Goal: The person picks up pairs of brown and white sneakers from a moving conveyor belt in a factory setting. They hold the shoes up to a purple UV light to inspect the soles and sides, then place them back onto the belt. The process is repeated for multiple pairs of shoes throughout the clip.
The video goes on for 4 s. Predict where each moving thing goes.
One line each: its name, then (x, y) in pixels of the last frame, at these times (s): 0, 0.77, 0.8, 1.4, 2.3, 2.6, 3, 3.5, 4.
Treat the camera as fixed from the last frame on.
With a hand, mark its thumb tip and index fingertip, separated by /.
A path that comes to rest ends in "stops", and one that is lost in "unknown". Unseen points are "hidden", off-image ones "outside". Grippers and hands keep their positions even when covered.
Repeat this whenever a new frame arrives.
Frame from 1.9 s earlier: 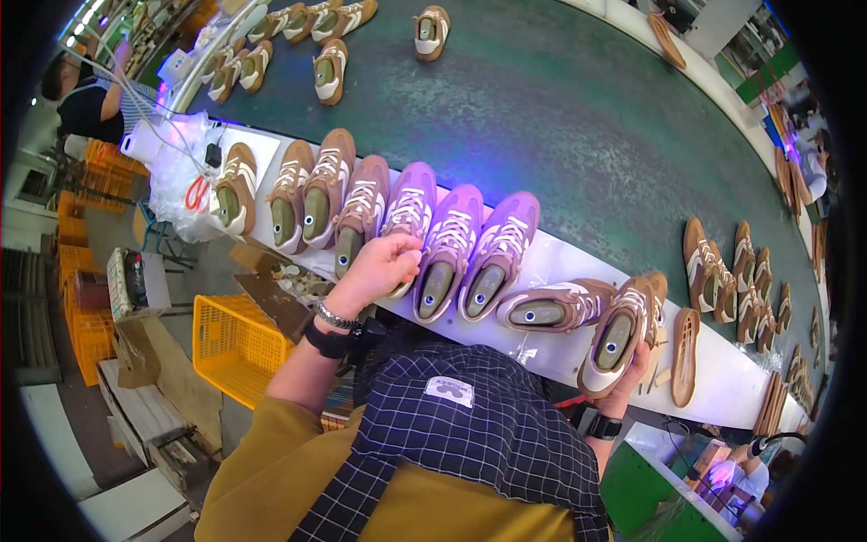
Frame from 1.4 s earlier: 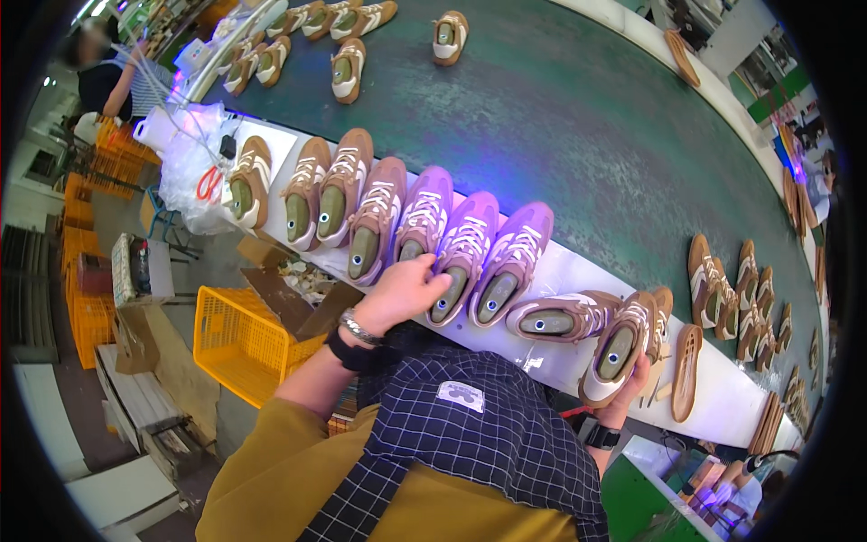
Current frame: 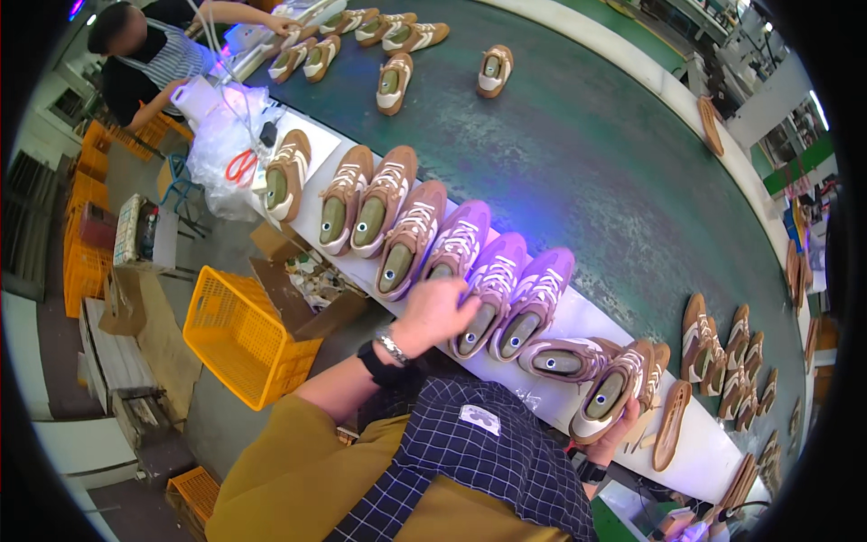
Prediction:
brown and white sneaker: (612, 393) (616, 387) (617, 384) (620, 355) (611, 337) (603, 328) (618, 327) (659, 335) (655, 333)
brown and white sneaker: (489, 293) (487, 292) (489, 291) (566, 308) (563, 290) (557, 282) (562, 301) (557, 252) (556, 254)
left hand: (476, 304)/(463, 289) (472, 319)/(462, 277) (470, 319)/(462, 276) (507, 339)/(543, 282) (510, 319)/(533, 274) (516, 260)/(533, 253) (554, 263)/(577, 278) (538, 227)/(550, 214) (530, 225)/(548, 217)
right hand: (635, 394)/(623, 373) (633, 399)/(620, 377) (634, 398)/(620, 374) (630, 380)/(598, 339) (632, 351)/(579, 325) (630, 339)/(573, 317) (641, 337)/(614, 311) (662, 347)/(662, 326) (653, 343)/(649, 330)

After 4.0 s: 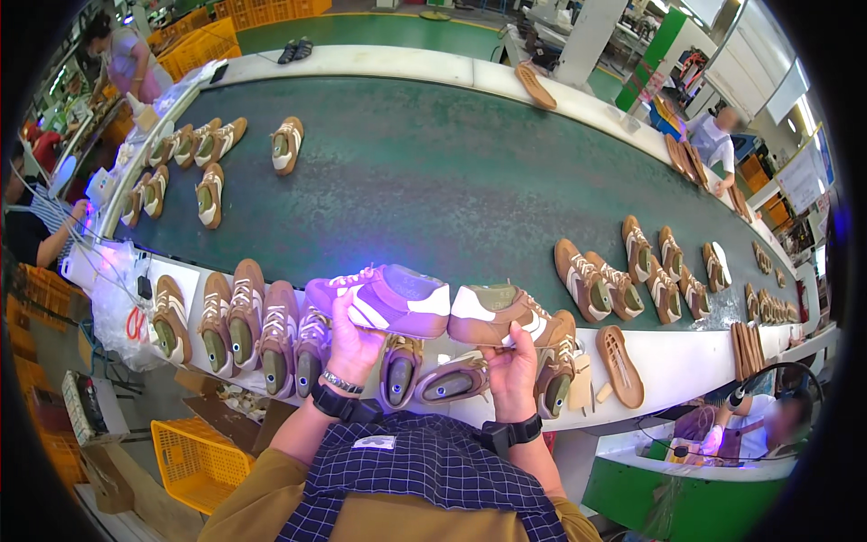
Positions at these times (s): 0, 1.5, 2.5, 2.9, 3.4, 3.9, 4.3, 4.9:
brown and white sneaker: (511, 317) (494, 338) (404, 151) stops
brown and white sneaker: (381, 301) (395, 303) (316, 217) stops
brown and white sneaker: (400, 367) (400, 367) (409, 344) (410, 345) (376, 332) (369, 336) stops
brown and white sneaker: (455, 378) (455, 378) (455, 378) (455, 378) (455, 378) (462, 359) (421, 341) hidden
brown and white sneaker: (581, 279) (581, 279) (581, 279) (581, 279) (571, 277) (581, 275) (558, 285) (436, 340)
left hand: (348, 289)/(364, 272) (365, 277)/(391, 267) (396, 338)/(383, 311) (416, 366)/(416, 319) (413, 366)/(417, 331) (458, 389)/(481, 372) (458, 347)/(456, 312) (408, 350)/(438, 331)
right hand: (517, 325)/(512, 314) (511, 337)/(500, 320) (423, 241)/(416, 242) (584, 284)/(592, 280) (569, 299)/(584, 286) (577, 285)/(584, 285) (549, 321)/(551, 297) (569, 363)/(590, 354)

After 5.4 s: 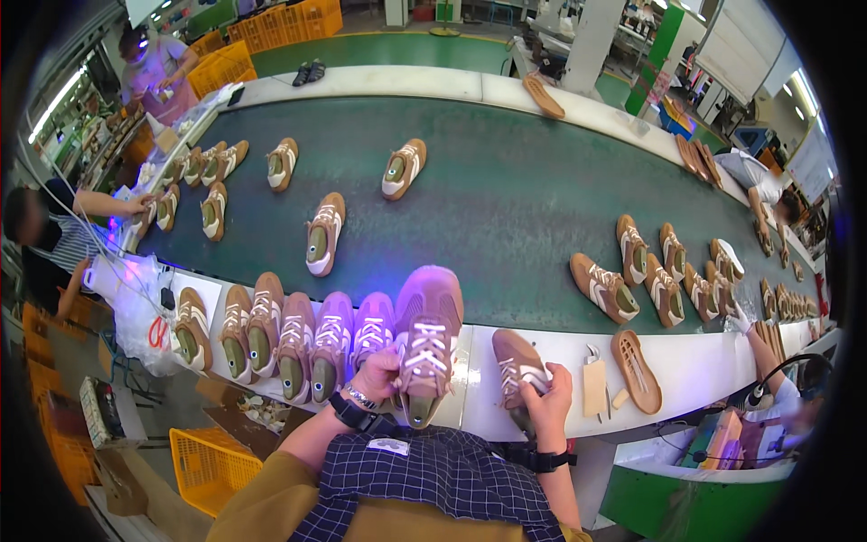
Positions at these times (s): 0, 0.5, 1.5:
brown and white sneaker: (522, 379) (509, 387) (490, 335)
left hand: (401, 359)/(430, 346) (399, 365)/(430, 349) (399, 331)/(432, 325)
right hand: (524, 386)/(549, 366) (509, 394)/(513, 378) (518, 329)/(491, 316)

